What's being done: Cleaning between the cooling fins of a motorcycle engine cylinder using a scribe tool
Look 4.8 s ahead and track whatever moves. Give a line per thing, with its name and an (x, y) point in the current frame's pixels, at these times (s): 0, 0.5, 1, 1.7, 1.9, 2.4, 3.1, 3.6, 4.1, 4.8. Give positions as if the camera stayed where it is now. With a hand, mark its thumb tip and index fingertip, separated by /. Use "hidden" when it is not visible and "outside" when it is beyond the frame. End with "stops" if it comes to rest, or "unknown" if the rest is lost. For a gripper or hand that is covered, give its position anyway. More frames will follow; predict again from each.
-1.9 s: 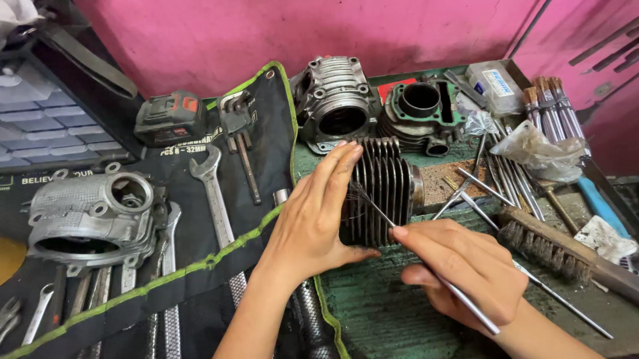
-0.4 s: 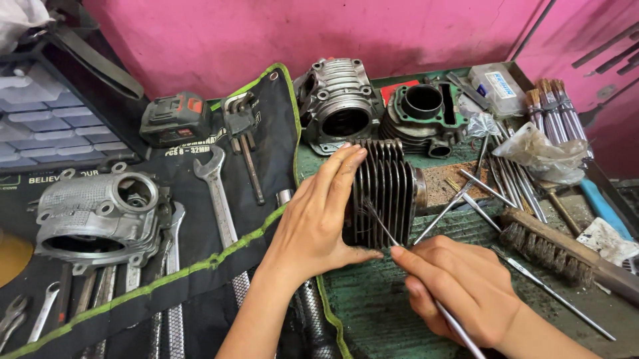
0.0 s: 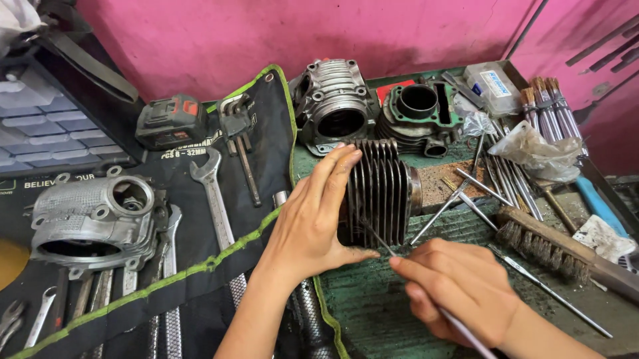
thin metal-handled cleaning brush: (427, 290) (432, 296) (452, 278) (450, 263) (443, 273) (441, 266) (435, 263) (440, 279) (464, 253) (450, 241)
left hand: (378, 259)/(354, 156) (379, 256)/(355, 155) (379, 257)/(354, 154) (377, 257)/(354, 154) (377, 258)/(354, 153) (380, 257)/(353, 151) (377, 256)/(352, 153) (379, 257)/(352, 152) (378, 257)/(354, 156) (385, 234)/(342, 143)
right hand: (413, 288)/(391, 261) (412, 287)/(392, 271) (440, 274)/(411, 253) (439, 264)/(413, 243) (422, 263)/(407, 259) (431, 263)/(407, 246) (415, 273)/(405, 239) (417, 273)/(402, 259) (457, 260)/(435, 225) (432, 240)/(422, 216)

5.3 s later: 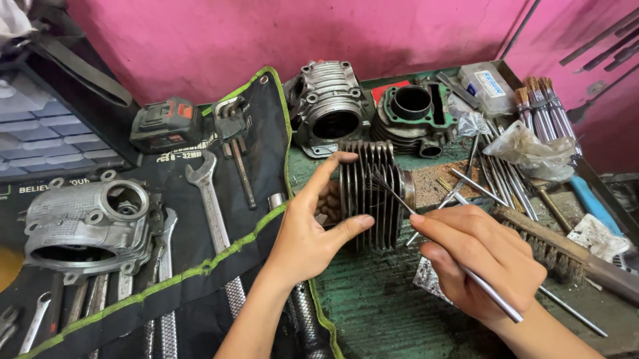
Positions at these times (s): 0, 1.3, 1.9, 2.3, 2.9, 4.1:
dark finned engine cylinder: (369, 195) (360, 185) (369, 183) (363, 186) stops
thin metal-handled cleaning brush: (446, 248) (454, 229) (455, 231) (461, 220) (448, 253) (469, 240)
left hand: (373, 218)/(355, 158) (345, 186)/(333, 146) (350, 185)/(330, 145) (352, 192)/(355, 159) (351, 199)/(355, 168) (355, 205)/(357, 183)
right hand: (428, 246)/(416, 221) (441, 222)/(422, 209) (442, 225)/(425, 209) (437, 212)/(427, 191) (425, 246)/(407, 240) (445, 228)/(427, 223)

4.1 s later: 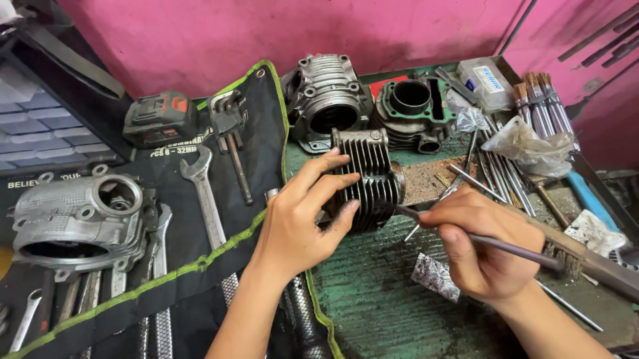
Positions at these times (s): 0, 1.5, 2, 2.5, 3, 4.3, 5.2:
thin metal-handled cleaning brush: (469, 235) (486, 205) (482, 195) (488, 192) (492, 195) (480, 189) (466, 198)
right hand: (446, 224)/(427, 218) (474, 192)/(450, 196) (469, 179)/(450, 188) (476, 177)/(456, 179) (485, 178)/(459, 185) (471, 175)/(449, 178) (452, 196)/(439, 179)

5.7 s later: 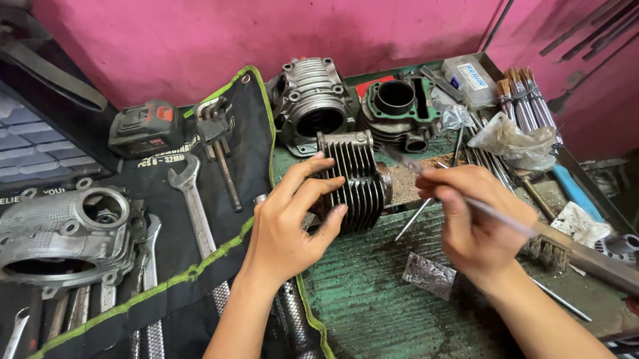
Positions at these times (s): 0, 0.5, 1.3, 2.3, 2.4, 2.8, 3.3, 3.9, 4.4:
thin metal-handled cleaning brush: (457, 193) (457, 199) (443, 229) (439, 250) (433, 252) (426, 257) (443, 255) (430, 246) (418, 251)
right hand: (445, 187)/(429, 176) (442, 189)/(423, 180) (437, 232)/(409, 215) (428, 247)/(403, 229) (415, 247)/(395, 239) (410, 260)/(390, 233) (429, 256)/(402, 242) (413, 254)/(394, 230) (397, 256)/(379, 238)

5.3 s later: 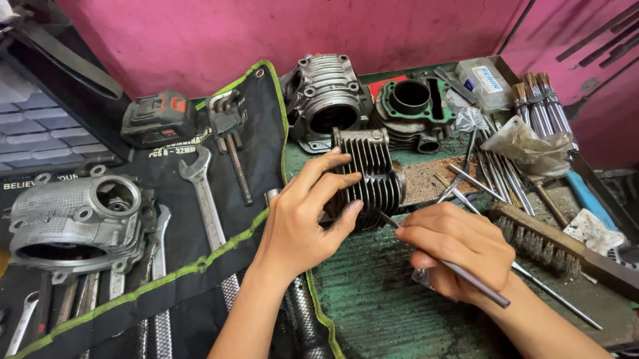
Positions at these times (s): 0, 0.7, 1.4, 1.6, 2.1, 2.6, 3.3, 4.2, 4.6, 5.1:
thin metal-handled cleaning brush: (438, 256) (447, 256) (457, 248) (449, 251) (445, 254) (452, 255) (464, 241) (441, 249) (437, 247) (450, 249)
right hand: (416, 260)/(398, 232) (427, 257)/(406, 233) (442, 246)/(418, 235) (428, 254)/(406, 235) (420, 257)/(403, 233) (436, 263)/(408, 237) (459, 241)/(428, 225) (423, 248)/(402, 235) (421, 247)/(403, 238) (436, 250)/(412, 239)

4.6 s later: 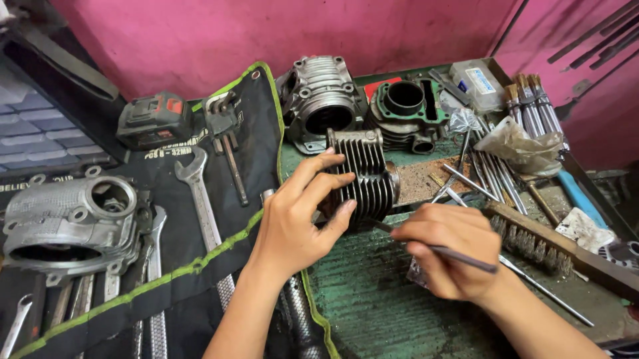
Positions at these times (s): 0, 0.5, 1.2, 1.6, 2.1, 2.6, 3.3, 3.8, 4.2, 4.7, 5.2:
thin metal-handled cleaning brush: (429, 245) (442, 247) (429, 251) (442, 252) (444, 254) (453, 253) (437, 253) (448, 250) (429, 252) (426, 254) (436, 256)
right hand: (413, 246)/(396, 237) (428, 248)/(405, 238) (409, 252)/(391, 237) (427, 251)/(404, 241) (429, 252)/(405, 241) (441, 254)/(415, 233) (422, 250)/(403, 242) (440, 252)/(412, 230) (404, 251)/(394, 233) (398, 250)/(391, 237) (410, 256)/(398, 236)

